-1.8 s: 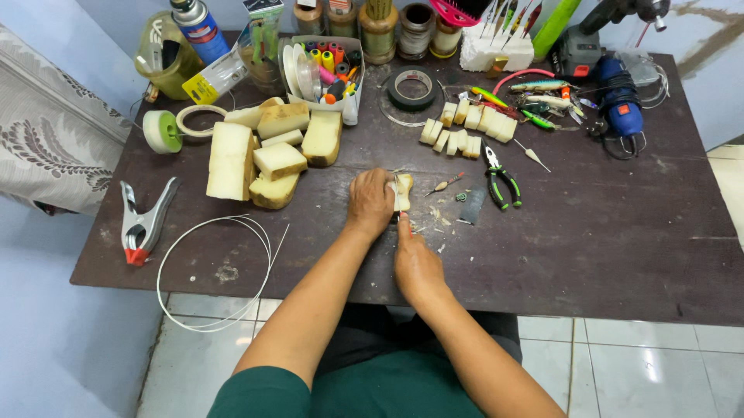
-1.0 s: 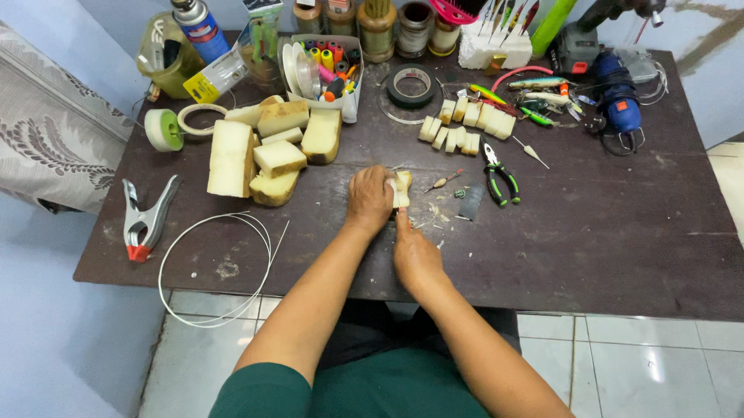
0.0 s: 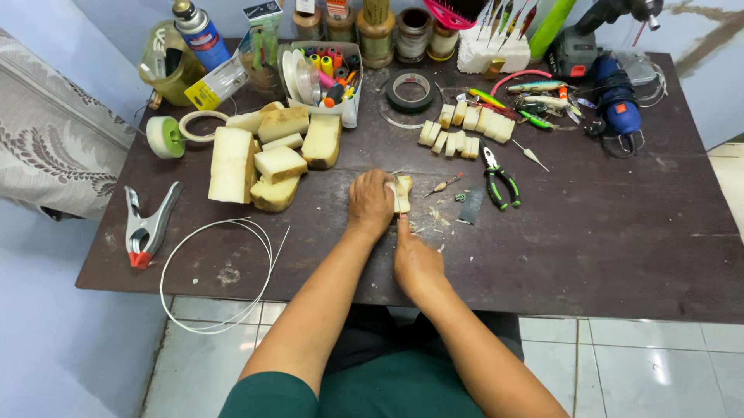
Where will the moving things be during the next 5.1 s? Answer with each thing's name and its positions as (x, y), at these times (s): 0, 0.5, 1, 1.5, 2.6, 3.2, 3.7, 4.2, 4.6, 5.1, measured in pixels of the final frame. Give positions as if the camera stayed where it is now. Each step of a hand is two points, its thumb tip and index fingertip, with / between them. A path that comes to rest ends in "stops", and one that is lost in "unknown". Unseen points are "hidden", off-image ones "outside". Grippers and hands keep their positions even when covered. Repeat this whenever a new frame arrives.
red utility knife: (401, 216) (408, 249) (417, 238) (433, 188) (449, 166) (441, 172) (429, 184) (441, 185) stops
pale square foam block: (388, 194) (386, 196) (364, 189) (357, 173) stops
long foam slice with brown edge: hidden (407, 207) (407, 207) (413, 214) (412, 187) (407, 192) (394, 179) (389, 173) (392, 173) (403, 164)
left hand: (386, 189)/(388, 181) (386, 190)/(387, 182) (373, 182)/(375, 176) (395, 216)/(416, 194) (409, 210)/(395, 176) (399, 193)/(396, 188) (394, 181)/(395, 170) (379, 170)/(398, 176) (384, 173)/(404, 180) (400, 177)/(393, 162)
right hand: (409, 247)/(404, 219) (414, 280)/(414, 247) (419, 265)/(421, 232) (431, 202)/(431, 185) (431, 184)/(431, 171) (430, 182)/(426, 183) (417, 197)/(416, 193) (433, 191)/(425, 190) (428, 196)/(422, 192) (431, 199)/(427, 195)

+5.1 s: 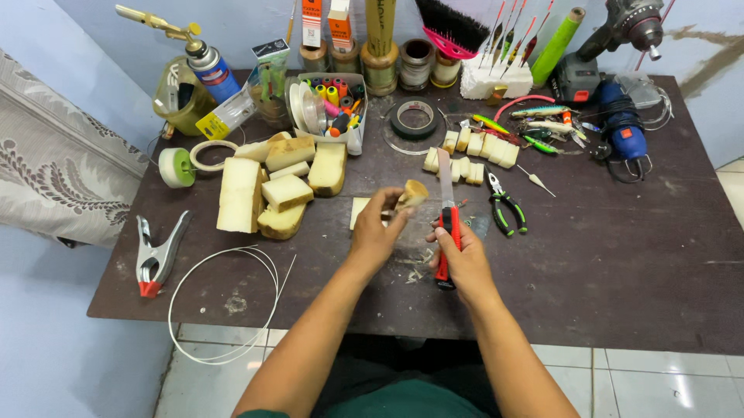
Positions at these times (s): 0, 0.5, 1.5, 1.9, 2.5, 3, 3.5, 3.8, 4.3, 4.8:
red utility knife: (449, 218) (454, 238) (419, 249) (419, 248) (417, 246) (418, 250) (428, 257) (458, 260) (483, 256) (465, 256)
long foam slice with brown edge: (410, 196) (411, 216) (407, 217) (408, 218) (408, 217) (406, 219) (397, 211) (400, 216) hidden hidden
left hand: (408, 209)/(400, 193) (410, 236)/(407, 216) (398, 229)/(403, 214) (397, 229)/(403, 214) (397, 229)/(404, 215) (400, 230)/(403, 215) (397, 223)/(402, 198) (403, 226)/(405, 208) (440, 224)/(441, 200) (426, 224)/(433, 204)
right hand: (439, 230)/(435, 225) (448, 248)/(446, 237) (421, 278)/(417, 243) (422, 277)/(418, 242) (421, 278)/(418, 243) (424, 276)/(416, 244) (431, 289)/(427, 252) (454, 280)/(461, 243) (476, 273)/(487, 237) (460, 274)/(468, 238)

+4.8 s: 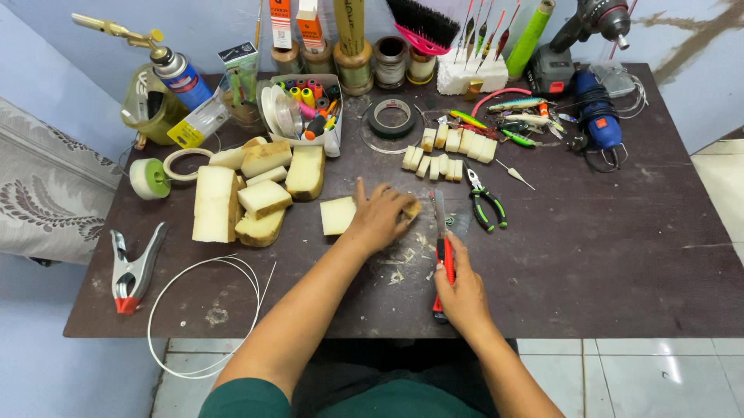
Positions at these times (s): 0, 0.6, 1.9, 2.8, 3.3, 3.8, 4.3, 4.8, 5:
red utility knife: (444, 252) (433, 255) (418, 246) (417, 248) (416, 246) (417, 247) (418, 250) (421, 275) (424, 276)
left hand: (406, 222)/(412, 201) (404, 239)/(402, 205) (404, 231)/(406, 223) (403, 231)/(405, 226) (404, 228)/(404, 226) (404, 230)/(404, 227) (407, 232)/(405, 229) (405, 229)/(402, 226) (401, 225)/(398, 223)
right hand: (440, 270)/(447, 234) (430, 272)/(435, 237) (418, 285)/(418, 245) (418, 281)/(416, 245) (420, 278)/(416, 244) (420, 275)/(415, 243) (419, 281)/(416, 248) (422, 305)/(420, 270) (424, 310)/(424, 272)

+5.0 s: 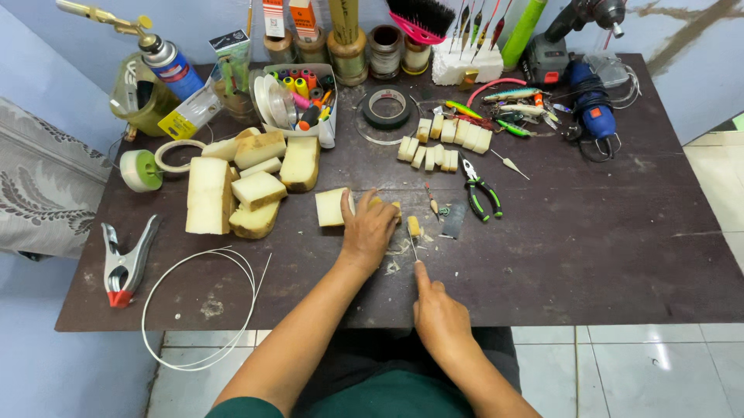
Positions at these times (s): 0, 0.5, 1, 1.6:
red utility knife: (420, 268) (449, 246) (471, 244) (476, 251)
left hand: (397, 218)/(394, 216) (380, 220)/(379, 196) (381, 223)/(380, 202) (384, 226)/(383, 207)
right hand: (420, 302)/(420, 265) (448, 273)/(452, 235) (466, 262)/(480, 236) (411, 229)/(418, 216)

